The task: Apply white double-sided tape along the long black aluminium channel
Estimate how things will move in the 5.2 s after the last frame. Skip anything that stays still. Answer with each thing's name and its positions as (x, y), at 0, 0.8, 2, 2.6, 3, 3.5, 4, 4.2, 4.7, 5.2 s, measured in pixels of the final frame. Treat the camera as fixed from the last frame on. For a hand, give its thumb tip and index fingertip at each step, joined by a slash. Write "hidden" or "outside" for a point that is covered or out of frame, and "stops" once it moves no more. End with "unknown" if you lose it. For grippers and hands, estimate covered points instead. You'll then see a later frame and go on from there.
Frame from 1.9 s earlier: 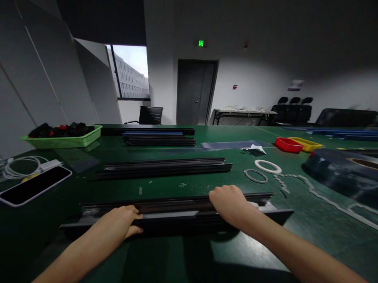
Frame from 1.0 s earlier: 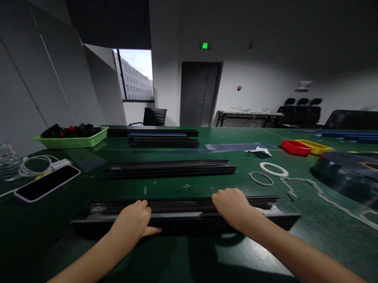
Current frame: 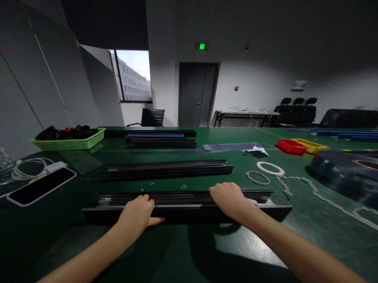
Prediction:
long black aluminium channel: (187, 208) (186, 208) (169, 209) (169, 209) (169, 210) (169, 209) (169, 209) (169, 209) (159, 211) (159, 212)
left hand: (161, 215)/(152, 209) (164, 214)/(165, 208) (153, 218)/(144, 209) (155, 219)/(150, 205) (157, 218)/(154, 207) (157, 218)/(163, 209) (163, 216)/(161, 210) (161, 216)/(159, 213) unknown

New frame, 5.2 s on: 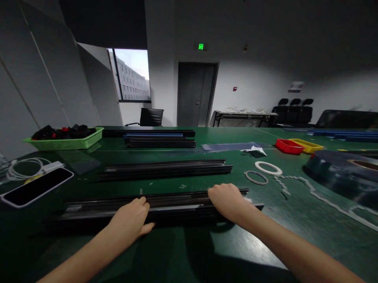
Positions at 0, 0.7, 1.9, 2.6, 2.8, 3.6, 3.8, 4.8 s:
long black aluminium channel: (158, 211) (158, 212) (149, 212) (149, 213) (149, 213) (149, 212) (145, 213) (137, 214)
left hand: (153, 220)/(150, 210) (153, 221)/(159, 209) (151, 220)/(150, 215) (155, 221)/(151, 209) (158, 222)/(159, 209) (165, 218)/(162, 215) (160, 217)/(157, 215) (157, 222)/(149, 210)

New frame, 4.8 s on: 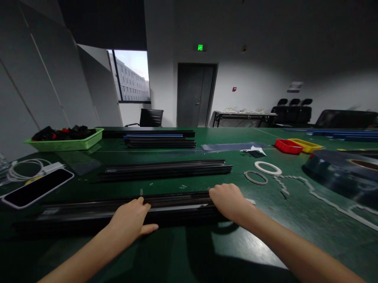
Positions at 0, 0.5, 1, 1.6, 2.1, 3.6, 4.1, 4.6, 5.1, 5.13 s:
long black aluminium channel: (137, 214) (136, 214) (136, 214) (126, 216) (124, 218) (118, 218) stops
left hand: (157, 222)/(149, 210) (160, 220)/(153, 211) (163, 219)/(162, 213) (152, 223)/(151, 219) (157, 224)/(153, 215) (157, 221)/(157, 219) (154, 225)/(151, 215) (158, 223)/(156, 213) (162, 225)/(165, 216) (162, 225)/(165, 216)

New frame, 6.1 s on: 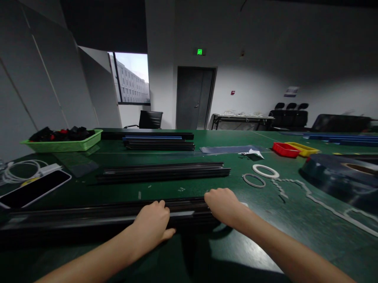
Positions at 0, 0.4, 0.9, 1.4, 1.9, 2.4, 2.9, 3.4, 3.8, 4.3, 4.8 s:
long black aluminium channel: (115, 222) (116, 221) (116, 221) (115, 221) (109, 222) (109, 221) (108, 222) (109, 221) (108, 222) (104, 223) (104, 223)
left hand: (174, 228)/(168, 216) (175, 227)/(169, 217) (176, 228)/(177, 218) (176, 226)/(172, 221) (166, 226)/(163, 225) (175, 229)/(172, 212) (175, 229)/(180, 218) (182, 227)/(180, 220) (178, 227)/(174, 226) (173, 230)/(170, 220) (178, 233)/(175, 219)
right hand: (213, 201)/(211, 205) (214, 202)/(210, 205) (212, 202)/(210, 204) (217, 201)/(214, 204) (217, 202)/(214, 205) (216, 203)/(213, 204) (215, 203)/(212, 205) (216, 202)/(213, 205) (218, 205)/(214, 207) (216, 210)/(213, 212) (215, 210)/(213, 212)

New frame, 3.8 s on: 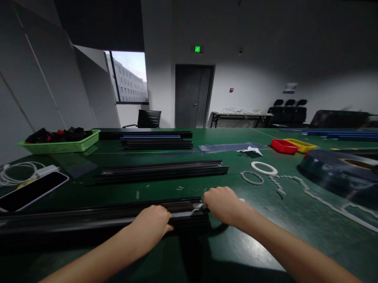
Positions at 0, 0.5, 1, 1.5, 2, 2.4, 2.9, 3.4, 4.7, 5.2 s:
white double-sided tape roll: (240, 200) (238, 201) (238, 200) (237, 200) (236, 200) (236, 200) (236, 200) (236, 201) hidden (196, 189)
left hand: (173, 227)/(170, 226) (169, 229)/(166, 220) (174, 233)/(171, 219) (176, 231)/(175, 220) (181, 237)/(182, 217) (185, 240)/(190, 213) (189, 241)/(195, 210) (191, 241)/(196, 209) (189, 243)/(195, 212) (181, 232)/(176, 220)
right hand: (214, 203)/(210, 205) (212, 208)/(209, 211) (211, 208)/(209, 211) (210, 208)/(207, 209) (210, 208)/(207, 209) (209, 209)/(207, 208) (208, 210)/(206, 208) (209, 213)/(208, 214) (216, 210)/(216, 215) (199, 190)/(193, 184)

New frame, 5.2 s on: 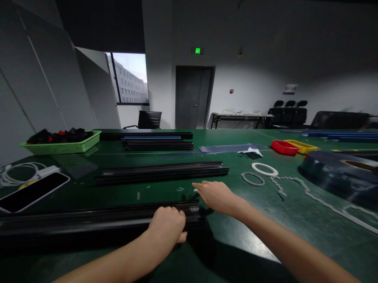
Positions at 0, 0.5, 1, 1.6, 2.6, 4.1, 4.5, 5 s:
long black aluminium channel: (99, 226) (98, 226) (100, 225) (100, 226) (118, 223) (148, 220) (163, 217) (165, 217)
left hand: (183, 233)/(178, 221) (179, 231)/(173, 223) (170, 228)/(161, 225) (170, 228)/(162, 225) (170, 223)/(159, 221) stops
right hand: (201, 191)/(194, 185) (195, 194)/(190, 190) (193, 185)/(195, 187) (189, 228)/(190, 222) (190, 223)/(195, 219) (190, 224)/(196, 221) (206, 222)/(213, 216) (184, 223)/(192, 220)

